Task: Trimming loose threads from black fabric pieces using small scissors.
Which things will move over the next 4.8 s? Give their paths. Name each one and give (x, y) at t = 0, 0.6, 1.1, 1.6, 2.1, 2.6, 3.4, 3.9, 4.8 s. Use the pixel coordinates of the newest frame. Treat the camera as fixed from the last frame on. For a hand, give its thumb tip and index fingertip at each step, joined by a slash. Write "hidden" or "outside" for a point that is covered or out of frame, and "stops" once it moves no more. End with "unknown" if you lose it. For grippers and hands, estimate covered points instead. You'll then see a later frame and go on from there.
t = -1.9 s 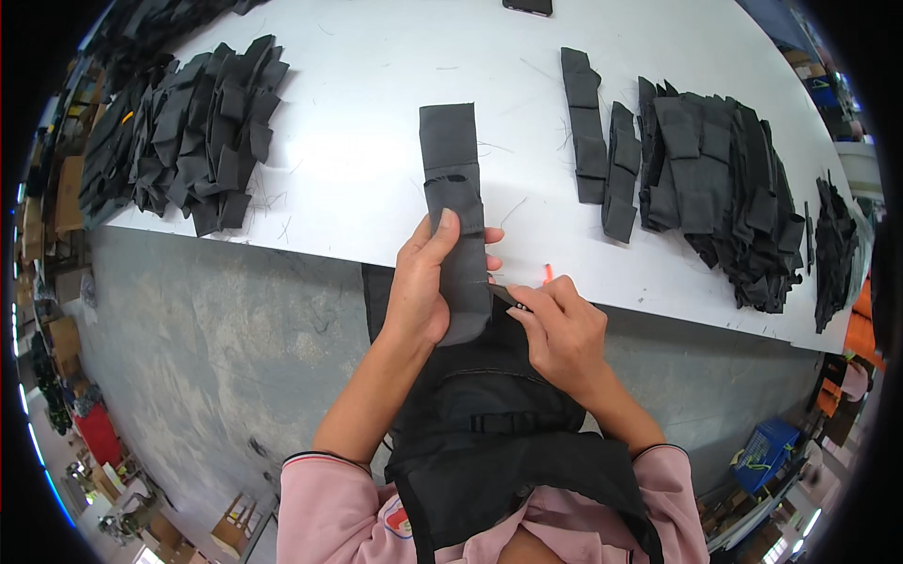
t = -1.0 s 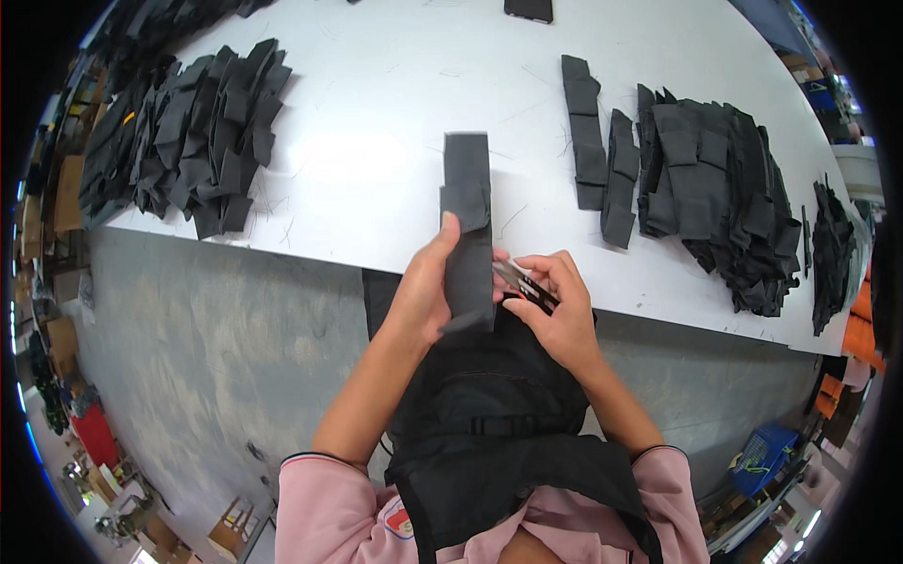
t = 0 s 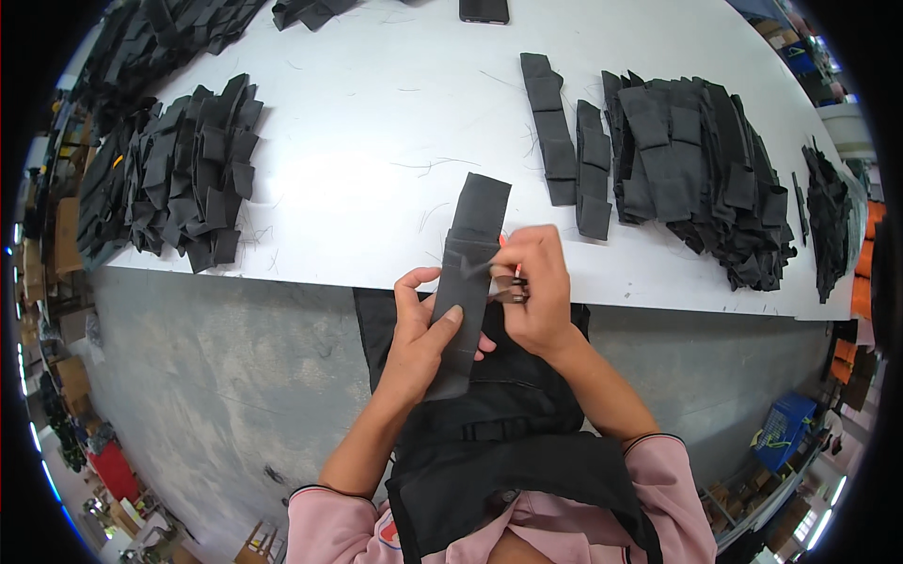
black fabric strip with loops: (466, 282) (486, 289) (451, 320) (427, 301) (435, 303) (438, 312) (446, 311) (452, 279) (448, 255)
small thread scissors with orange cord: (512, 289) (516, 213) (516, 266) (523, 275) (515, 281) (516, 284) (505, 278) (482, 344) (527, 266)
left hand: (458, 311)/(441, 275) (503, 304)/(473, 286) (473, 290)/(463, 268) (438, 272)/(431, 241) (450, 282)/(443, 253) (454, 295)/(450, 270) (459, 292)/(453, 271) (429, 199)/(447, 216) (453, 268)/(451, 271)
right hand: (497, 263)/(498, 251) (495, 220)/(494, 227) (474, 271)/(474, 251) (504, 283)/(515, 254) (503, 290)/(506, 261) (506, 291)/(511, 269) (493, 286)/(496, 264) (476, 329)/(468, 304) (500, 270)/(510, 263)

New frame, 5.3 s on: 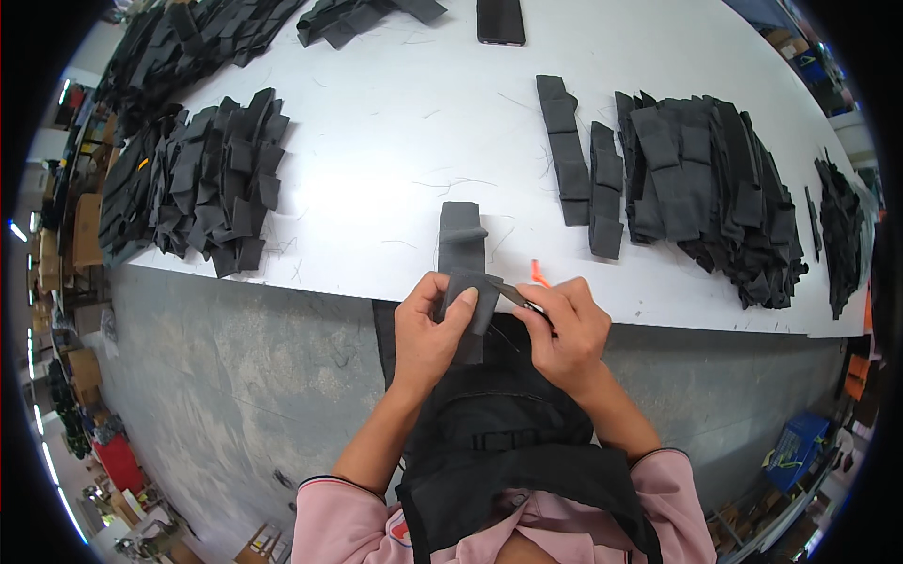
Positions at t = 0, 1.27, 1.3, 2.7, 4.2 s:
black fabric strip with loops: (464, 279) (471, 294) (470, 294) (463, 300) (464, 285)
small thread scissors with orange cord: (522, 300) (501, 247) (513, 259) (497, 325) (538, 288)
left hand: (470, 291)/(466, 295) (464, 277)/(479, 284) (461, 273)/(475, 278) (461, 276)/(471, 283) (460, 258)/(472, 269)
right hand: (517, 306)/(525, 286) (482, 257)/(491, 255) (488, 259)/(498, 251) (496, 335)/(507, 318) (505, 283)/(515, 280)

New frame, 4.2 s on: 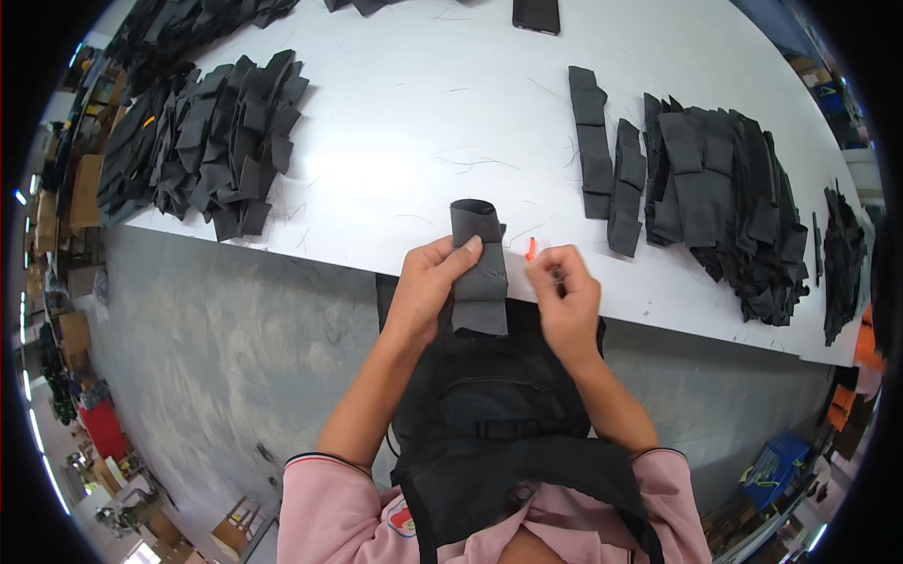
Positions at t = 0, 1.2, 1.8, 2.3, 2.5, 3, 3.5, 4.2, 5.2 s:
black fabric strip with loops: (480, 268) (536, 274) (515, 265) (538, 245) (536, 258) (532, 242) (535, 243) (532, 248) (523, 257)
small thread scissors with orange cord: (556, 278) (584, 294) (581, 279) (589, 282) (585, 301) (570, 328) (536, 300) (527, 297) (559, 284)
left hand: (479, 239)/(489, 252) (541, 263)/(535, 276) (513, 252)/(516, 266) (502, 264)/(489, 206) (507, 280)/(522, 254) (504, 282)/(528, 261) (507, 297)/(517, 270) (509, 305)/(522, 283) (510, 295)/(516, 269)
right hand: (523, 270)/(533, 267) (538, 309)/(540, 313) (552, 279)/(551, 266) (549, 283)/(559, 282) (551, 301)/(558, 300) (547, 312)/(545, 309) (529, 314)/(532, 276) (528, 310)/(532, 283) (541, 295)/(552, 263)

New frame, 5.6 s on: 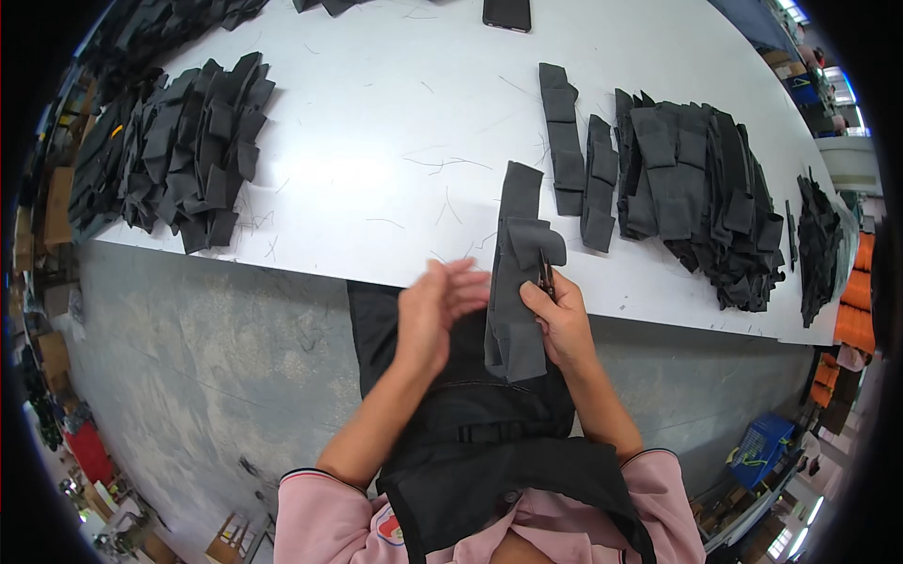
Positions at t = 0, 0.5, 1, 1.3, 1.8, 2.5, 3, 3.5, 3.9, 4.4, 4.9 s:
black fabric strip with loops: (519, 272) (551, 274) (505, 284) (493, 285) (498, 284) (186, 152) (191, 149) (181, 156) (195, 147) (184, 135) (184, 135)
small thread scissors with orange cord: (546, 279) (570, 278) (527, 283) (536, 279) (543, 277) (557, 271) (592, 256) (597, 242) (585, 241) (612, 222) (601, 214)
short black fabric strip with loops: (600, 183) (600, 183) (600, 183) (600, 183) (600, 183) (600, 183) (600, 183) (600, 183) (600, 183) (600, 183) (576, 175)
left hand: (431, 255)/(473, 262) (384, 246)/(405, 282) (484, 288)/(482, 247) (481, 291)/(486, 256) (476, 285)/(490, 257) (171, 147)/(159, 140) (186, 154)/(169, 140) (165, 134)/(179, 108) (192, 128)/(193, 128) (189, 173)/(212, 210) (535, 244)/(541, 221)
right hand: (523, 282)/(517, 287) (550, 287)/(534, 295) (501, 290)/(506, 299) (511, 286)/(510, 296) (524, 278)/(505, 287) (535, 270)/(519, 260) (579, 254)/(576, 243) (581, 242)/(578, 231) (568, 241)/(566, 233) (602, 212)/(596, 210) (554, 206)/(595, 174)

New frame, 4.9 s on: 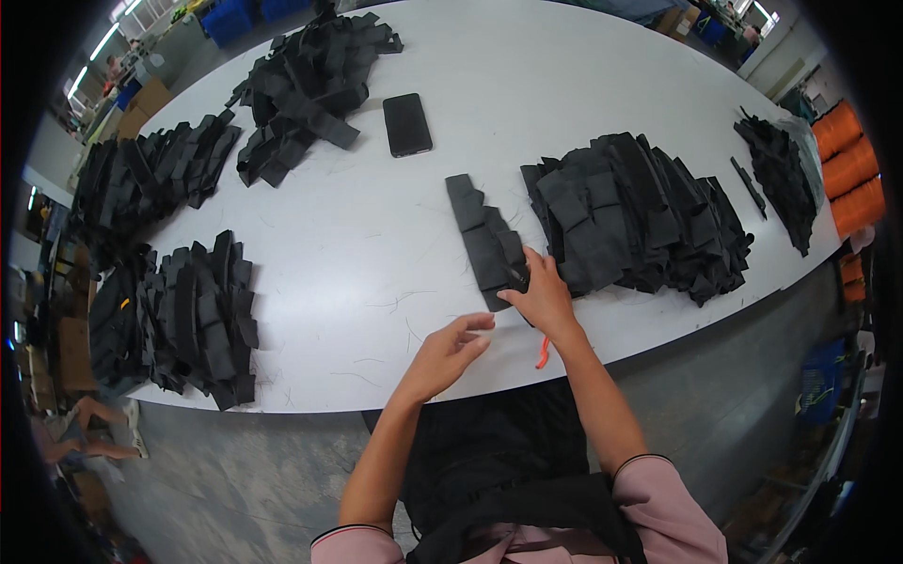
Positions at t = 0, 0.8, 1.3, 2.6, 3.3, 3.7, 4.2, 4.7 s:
small thread scissors with orange cord: (545, 284) (531, 278) (524, 307) (524, 302) (488, 348) (474, 375) (455, 389) (460, 387)
short black fabric strip with loops: (514, 259) (498, 273) (472, 280) (485, 314) (454, 389) (441, 398) (447, 403) (446, 406)
long black fabric strip with loops: (478, 243) (446, 257) stops
left hand: (486, 340)/(489, 317) (507, 295)/(479, 270) (496, 317)/(458, 291) (464, 332)/(456, 308) (425, 348)/(449, 356) (403, 357)/(430, 375) (412, 359)/(430, 375) (415, 359)/(436, 377)
right hand: (503, 295)/(529, 250) (519, 292)/(522, 282) (501, 322)/(490, 312) (508, 328)/(501, 289) (478, 374)/(468, 364) (472, 387)/(463, 358) (462, 396)/(452, 371) (467, 392)/(455, 375)

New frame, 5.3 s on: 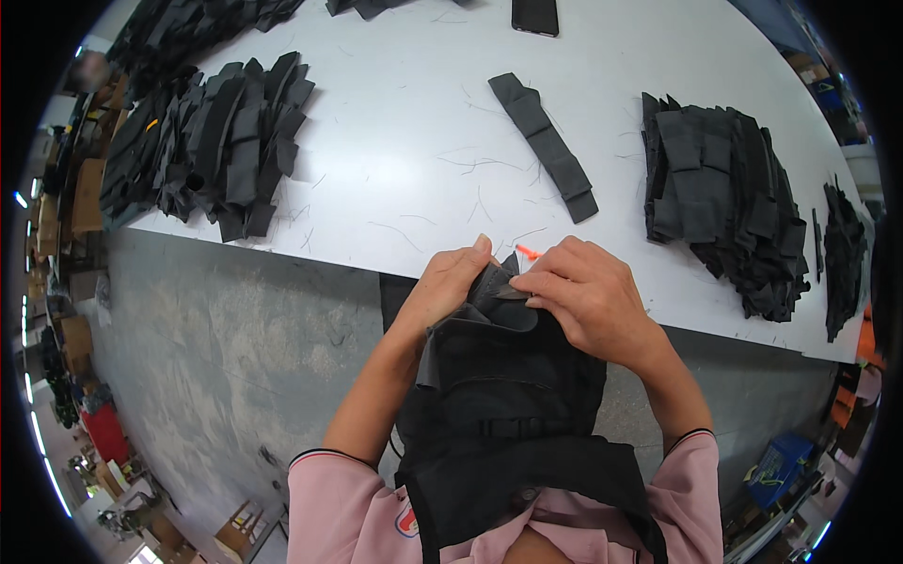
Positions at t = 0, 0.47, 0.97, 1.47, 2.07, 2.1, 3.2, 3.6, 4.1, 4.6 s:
small thread scissors with orange cord: (518, 295) (506, 300) (507, 302) (522, 296) (607, 251) (602, 253) (531, 299) (536, 271) (517, 290) (520, 286)
short black fabric strip with loops: (487, 310) (485, 312) (486, 311) (483, 313) (486, 304) (488, 303) (504, 280) (489, 261) (471, 245) (467, 249)
left hand: (485, 234)/(496, 281) (486, 234)/(498, 281) (488, 238)/(500, 283) (483, 240)/(494, 282) (474, 243)/(486, 274) (472, 242)/(486, 273) (482, 253)/(489, 246) (499, 310)/(498, 273) (495, 285)/(476, 256) (493, 292)/(474, 246)
right hand: (537, 297)/(527, 281) (528, 307)/(518, 291) (528, 306)/(517, 292) (539, 305)/(528, 285) (565, 257)/(574, 255) (574, 257)/(581, 253) (520, 304)/(526, 300) (515, 278)/(518, 264) (531, 312)/(527, 281) (530, 307)/(532, 283)

